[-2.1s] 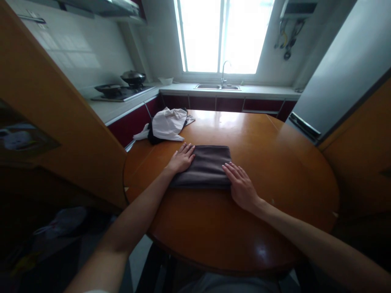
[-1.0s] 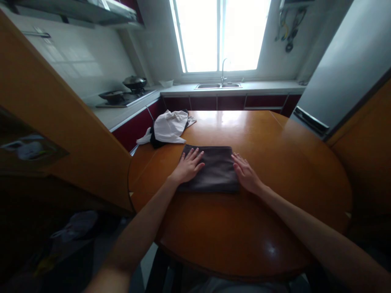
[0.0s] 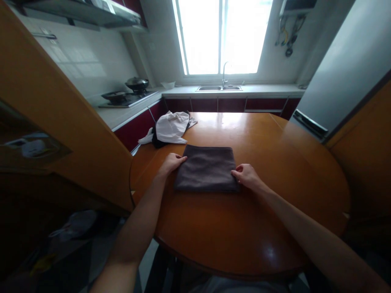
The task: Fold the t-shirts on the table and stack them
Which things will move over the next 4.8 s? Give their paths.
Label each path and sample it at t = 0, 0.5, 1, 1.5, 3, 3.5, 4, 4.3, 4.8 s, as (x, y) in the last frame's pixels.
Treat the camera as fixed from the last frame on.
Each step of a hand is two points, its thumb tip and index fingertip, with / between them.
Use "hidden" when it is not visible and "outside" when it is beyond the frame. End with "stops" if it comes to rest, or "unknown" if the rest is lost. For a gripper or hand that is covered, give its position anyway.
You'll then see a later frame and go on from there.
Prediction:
folded dark gray t-shirt: (208, 168) (209, 166) (237, 160) (295, 146) (307, 139) (299, 139) (303, 143) stops
left hand: (189, 158)/(185, 162) (188, 158)/(185, 160) (214, 151)/(208, 154) (273, 139)/(268, 141) (279, 133)/(280, 129) (279, 132)/(280, 129) (264, 124)/(264, 122) (243, 131)/(244, 130) (213, 146)/(216, 145)
right hand: (231, 172)/(234, 173) (232, 172)/(233, 172) (255, 163)/(255, 162) (320, 149)/(320, 148) (273, 143)/(278, 136) (308, 142)/(320, 141) (281, 143)/(286, 134) (261, 153)/(262, 143) (251, 152)/(255, 146)

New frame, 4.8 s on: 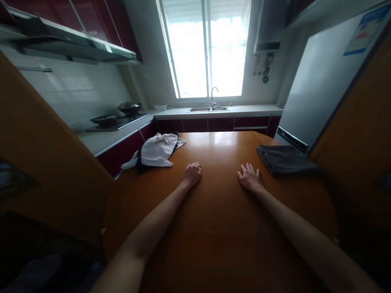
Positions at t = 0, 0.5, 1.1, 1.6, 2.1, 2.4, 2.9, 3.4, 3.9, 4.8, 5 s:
white t-shirt: (158, 150) (158, 150) (158, 150) (163, 148) (172, 150) (173, 151) (175, 151) (190, 159) (198, 159) (208, 165) (210, 165)
left hand: (200, 168)/(203, 167) (200, 171)/(203, 169) (181, 168)/(181, 164) (183, 165)/(182, 158) (196, 168)/(200, 163) (188, 168)/(187, 164) (191, 166)/(192, 167) (188, 166)/(192, 160) (197, 168)/(199, 169) (198, 167)/(194, 171) (211, 173)/(207, 179)
right hand: (238, 172)/(242, 166) (230, 169)/(234, 164) (231, 170)/(234, 165) unknown

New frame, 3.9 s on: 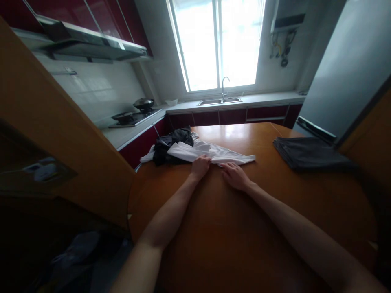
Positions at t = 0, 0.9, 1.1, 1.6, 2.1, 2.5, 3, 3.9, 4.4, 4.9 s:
white t-shirt: (211, 152) (221, 158) (224, 159) (222, 161) (221, 159) (221, 159) (221, 159) (218, 172) (219, 173) (222, 170)
left hand: (210, 161)/(212, 162) (211, 160)/(208, 164) (225, 166)/(220, 172) (194, 162)/(196, 159) (171, 142)/(173, 143) (157, 143)/(157, 139) (204, 163)/(205, 163) (204, 170)/(203, 167) (204, 178)/(204, 174) (197, 193)/(195, 193)
right hand: (224, 172)/(221, 165) (237, 163)/(244, 157) (239, 161)/(244, 153) (216, 184)/(210, 171) (218, 180)/(212, 177) (218, 180)/(212, 176) (221, 177)/(213, 177) (239, 163)/(238, 164) (242, 188)/(244, 187) (263, 157)/(262, 160)

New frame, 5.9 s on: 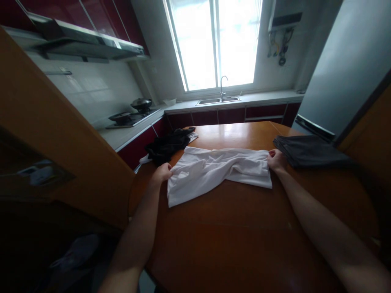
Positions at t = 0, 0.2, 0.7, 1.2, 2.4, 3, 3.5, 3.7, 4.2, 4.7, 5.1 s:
white t-shirt: (219, 168) (219, 168) (219, 168) (220, 172) (222, 203) (221, 205) (225, 203) (225, 194) (232, 189) stops
left hand: (172, 173)/(171, 169) (189, 167)/(190, 162) (196, 167)/(194, 169) (193, 164)/(193, 164) (160, 253)/(175, 236) (180, 155)/(184, 148) (186, 142)/(186, 144) (186, 136)/(185, 138) (193, 132)/(191, 134) (207, 137)/(206, 134) (208, 137)/(206, 134)
right hand: (268, 156)/(268, 154) (266, 153)/(265, 153) (250, 161)/(251, 160) (264, 210)/(261, 211) (303, 253)/(301, 249) (267, 159)/(270, 157) (266, 146)/(269, 145) (269, 135)/(270, 136) (263, 126)/(265, 124) (244, 132)/(246, 130) (248, 132)/(251, 129)

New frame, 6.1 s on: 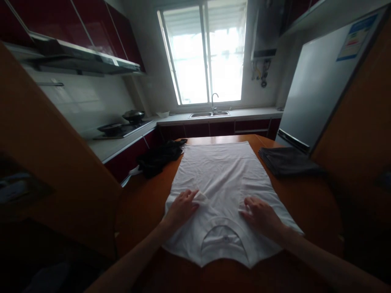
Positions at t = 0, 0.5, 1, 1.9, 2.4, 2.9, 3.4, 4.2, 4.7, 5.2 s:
white t-shirt: (221, 194) (221, 194) (223, 205) (223, 205) (222, 200) (222, 198) (222, 198) (222, 198) (222, 198) (223, 194)
left hand: (195, 207)/(200, 194) (135, 197)/(131, 191) (198, 264)/(206, 253) (175, 267)/(182, 260) (162, 261)/(167, 265) (173, 214)/(173, 201) (217, 178)/(215, 171) (202, 151)/(200, 149) (214, 151)/(214, 148) (191, 147)/(192, 144)
right hand: (244, 213)/(244, 211) (324, 200)/(328, 206) (270, 253)/(261, 244) (288, 250)/(281, 246) (306, 260)/(311, 270) (285, 216)/(283, 203) (223, 184)/(223, 175) (236, 151)/(239, 148) (228, 150)/(230, 147) (241, 146)/(244, 143)

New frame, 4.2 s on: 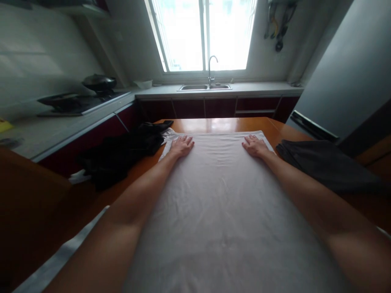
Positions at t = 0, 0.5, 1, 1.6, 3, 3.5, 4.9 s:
left hand: (193, 141)/(191, 137) (211, 141)/(210, 136) (177, 134)/(179, 129) (166, 137)/(164, 136) (171, 173)/(171, 163) (194, 235)/(195, 210) outside/(190, 262)
right hand: (243, 142)/(246, 137) (231, 140)/(233, 135) (249, 135)/(253, 130) (249, 135)/(253, 131) (265, 173)/(266, 162) (263, 226)/(262, 202) outside/(303, 277)

